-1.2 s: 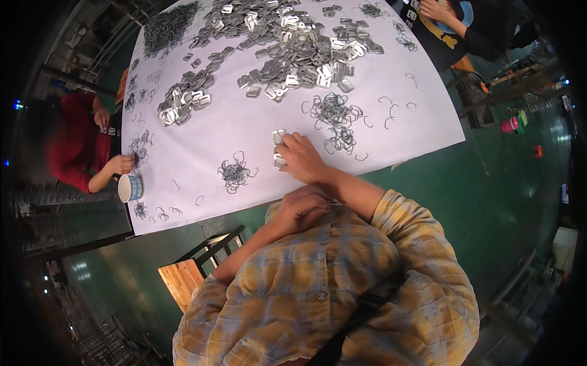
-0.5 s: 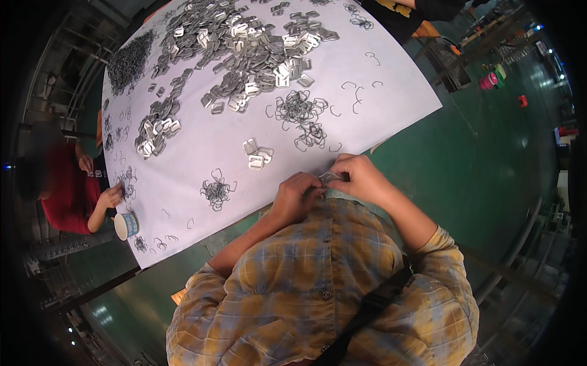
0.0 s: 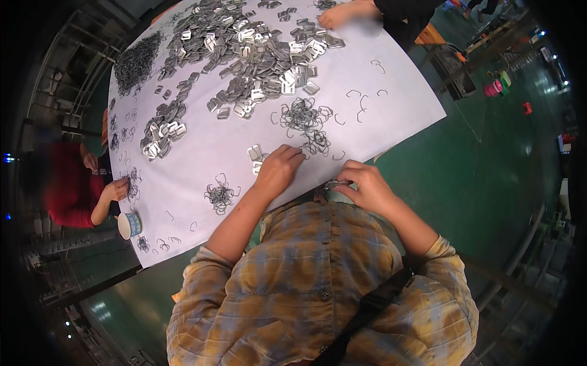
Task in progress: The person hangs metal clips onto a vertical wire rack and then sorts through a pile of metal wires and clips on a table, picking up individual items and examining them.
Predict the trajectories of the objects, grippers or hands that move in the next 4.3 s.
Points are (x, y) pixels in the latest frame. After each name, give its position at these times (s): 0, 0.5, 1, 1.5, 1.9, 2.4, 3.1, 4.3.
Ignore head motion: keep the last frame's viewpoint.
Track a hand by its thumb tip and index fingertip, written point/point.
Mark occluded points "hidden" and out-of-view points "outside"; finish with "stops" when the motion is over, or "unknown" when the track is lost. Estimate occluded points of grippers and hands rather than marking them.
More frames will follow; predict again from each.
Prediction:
slotted silver metal clip: (336, 184) (334, 180) (335, 180) (321, 185) hidden hidden hidden hidden
slotted silver metal clip: (257, 167) (257, 167) (257, 167) (257, 167) (258, 169) (315, 167) (337, 182) (329, 186)
left hand: (300, 164)/(302, 160) (300, 155)/(299, 153) (319, 186)/(320, 180) (311, 199)/(310, 193) (307, 210)/(307, 206) (308, 197)/(307, 191) (306, 162)/(310, 157) (315, 192)/(312, 187)
right hand: (339, 187)/(340, 180) (332, 188)/(334, 181) (333, 186)/(335, 180) (324, 189)/(323, 177) (267, 175)/(260, 164) (316, 174)/(316, 168) (336, 190)/(340, 182) (330, 192)/(329, 184)

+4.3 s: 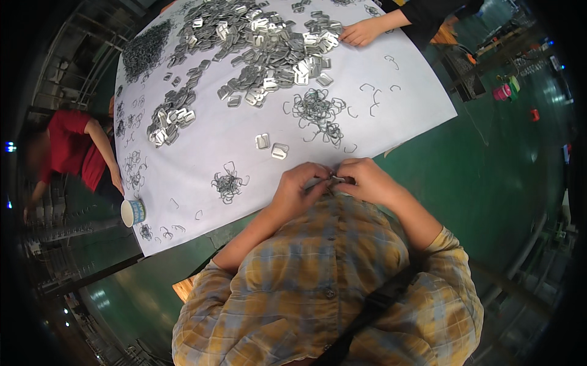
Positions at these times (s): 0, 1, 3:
slotted silver metal clip: (280, 150) (328, 162) (338, 171)
right hand: (341, 185)/(340, 177) (332, 165)/(330, 154) (340, 174)/(346, 171)

